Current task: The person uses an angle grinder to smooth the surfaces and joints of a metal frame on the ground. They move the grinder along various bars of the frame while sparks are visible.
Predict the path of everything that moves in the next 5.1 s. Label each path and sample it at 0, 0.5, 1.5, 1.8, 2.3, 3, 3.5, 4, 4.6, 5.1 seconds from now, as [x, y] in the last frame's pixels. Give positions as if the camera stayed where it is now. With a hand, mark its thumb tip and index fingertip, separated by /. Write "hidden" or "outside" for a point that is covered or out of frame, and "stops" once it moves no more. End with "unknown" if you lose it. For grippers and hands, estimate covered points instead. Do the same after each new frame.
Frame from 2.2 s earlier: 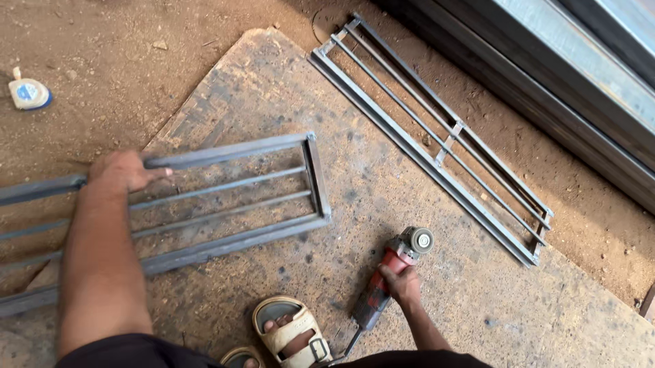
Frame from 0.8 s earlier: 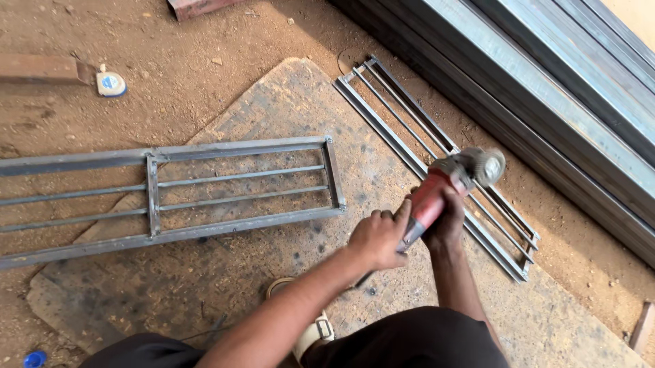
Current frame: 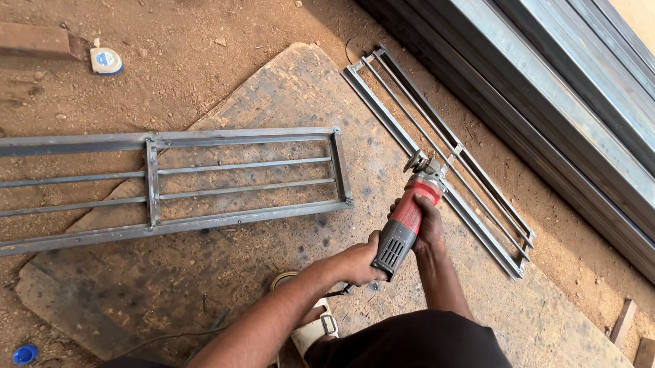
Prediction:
red and black angle grinder: [410, 213] [386, 228] [380, 232] [387, 233] [421, 204] [393, 199] [392, 207] [388, 211] [387, 206] [386, 202]
large welded steel frame: [152, 184] [155, 181] [156, 177] [153, 177] [178, 173] stops
left hand: [387, 283]/[374, 233] [286, 215]/[285, 208] [274, 224]/[277, 218] [277, 218]/[279, 201] [351, 199]/[344, 212] [396, 186]/[406, 225] [391, 194]/[392, 204] [390, 200]/[398, 209] [379, 188]/[395, 215] [375, 183]/[394, 217]
right hand: [411, 196]/[405, 196] [369, 229]/[389, 212] [367, 239]/[385, 223] [373, 236]/[393, 222] [405, 199]/[427, 188] [377, 202]/[395, 193] [377, 203]/[392, 199] [375, 207]/[390, 200] [375, 200]/[392, 197] [373, 200]/[390, 192]

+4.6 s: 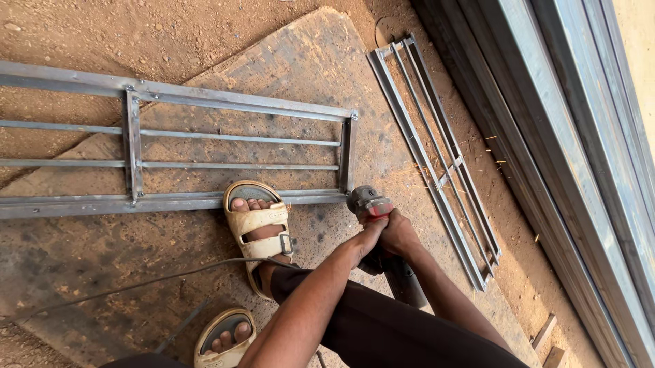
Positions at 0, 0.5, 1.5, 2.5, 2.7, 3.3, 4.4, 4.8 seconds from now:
left hand: [383, 213]/[390, 242] [382, 207]/[392, 249] [387, 208]/[401, 216] [387, 221]/[393, 249] [388, 222]/[393, 250] [390, 229]/[386, 250] [384, 225]/[385, 254] [389, 225]/[390, 251]
right hand: [372, 221]/[389, 219] [371, 221]/[389, 214] [367, 216]/[363, 210] [374, 230]/[391, 229] [371, 230]/[389, 226] [376, 233]/[387, 222] stops

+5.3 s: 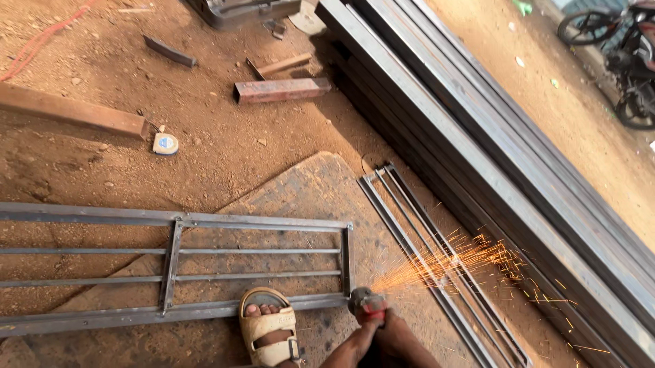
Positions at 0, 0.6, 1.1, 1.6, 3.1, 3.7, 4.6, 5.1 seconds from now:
red and black angle grinder: [376, 323] [380, 336] [383, 334] [381, 340] [395, 317] [369, 257] stops
left hand: [388, 321]/[385, 327] [382, 324]/[391, 356] [390, 324]/[387, 329] [384, 324]/[389, 328] [401, 301]/[387, 310] [371, 257]/[359, 261] [372, 257]/[362, 263] [370, 256]/[365, 261]
right hand: [369, 327]/[380, 321] [369, 334]/[387, 322] [374, 334]/[391, 327] [372, 332]/[388, 321] [387, 308]/[401, 304] [357, 259]/[374, 251] stops

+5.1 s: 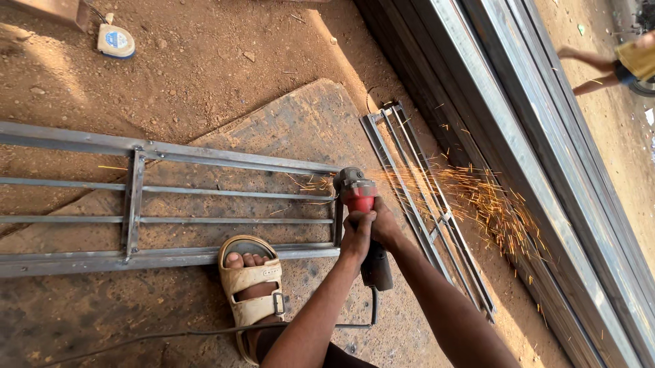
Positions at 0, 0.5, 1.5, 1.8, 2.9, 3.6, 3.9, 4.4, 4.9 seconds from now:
red and black angle grinder: [364, 215] [370, 217] [386, 213] [370, 212] stops
left hand: [373, 214]/[362, 213] [379, 221]/[357, 216] [392, 225]/[375, 214] [382, 222]/[368, 212] [367, 214]/[366, 211] stops
right hand: [353, 215]/[368, 205] [360, 215]/[373, 208] [375, 211]/[387, 203] [359, 211]/[378, 198] [358, 209]/[378, 199] [359, 208]/[380, 196] [360, 207]/[378, 200] [360, 205]/[375, 191] [362, 209]/[381, 197]

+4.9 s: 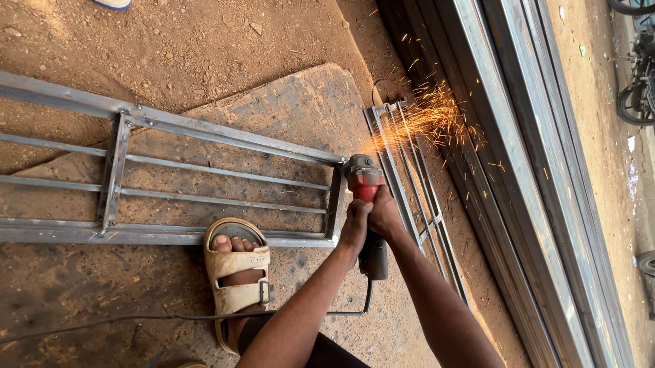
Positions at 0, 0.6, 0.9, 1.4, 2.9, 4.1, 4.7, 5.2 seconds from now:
red and black angle grinder: [366, 204] [367, 204] [365, 203] [366, 206] [361, 209] [384, 134] [363, 103] [221, 36]
left hand: [371, 208]/[363, 202] [370, 208]/[360, 202] [371, 207]/[360, 201] [374, 210]/[362, 204] [371, 215]/[351, 206] [351, 234]/[368, 161] [333, 176]/[341, 124] [245, 111]/[236, 91]
right hand: [358, 203]/[379, 194] [356, 200]/[378, 194] [356, 200]/[374, 190] [356, 204]/[373, 195] [352, 210]/[364, 199] [390, 112]/[389, 108] [363, 81]/[367, 92] [229, 15]/[221, 14]

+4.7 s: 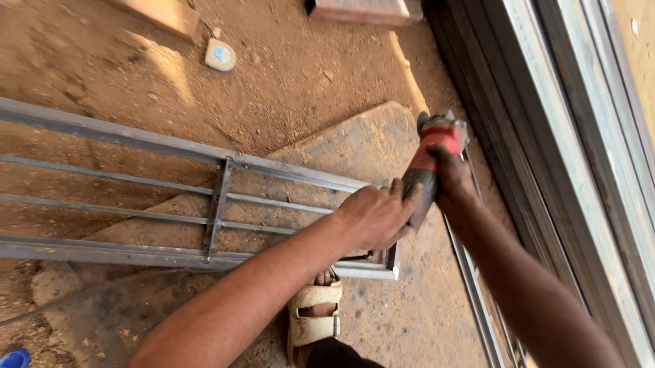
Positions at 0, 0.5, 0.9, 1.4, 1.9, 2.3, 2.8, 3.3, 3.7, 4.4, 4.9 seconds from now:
red and black angle grinder: [431, 166] [329, 137] [95, 244] [107, 189] [137, 192] [139, 194] [112, 193] [191, 199] [198, 219] [217, 211] [195, 211]
large welded steel frame: [218, 209] [218, 209] [218, 209] [187, 183] [197, 183] [185, 183] [290, 212] [343, 265] [341, 284] [353, 284] [366, 304]
left hand: [405, 232]/[411, 185] [346, 194]/[334, 173] [156, 295]/[121, 252] [158, 248]/[128, 231] [175, 223]/[150, 218] [178, 223]/[159, 224] [161, 234]/[122, 216] [233, 241]/[205, 229] [234, 243]/[202, 226] [242, 232]/[223, 234] [227, 236]/[204, 231]
right hand: [431, 147]/[433, 152] [337, 123]/[326, 117] [276, 164]/[292, 143] [284, 194]/[304, 151] [283, 226]/[296, 192] [281, 233]/[294, 194] [354, 266]/[362, 234] [377, 293]/[388, 262] [355, 311]/[371, 287] [315, 209]/[336, 188] [350, 223]/[348, 224]

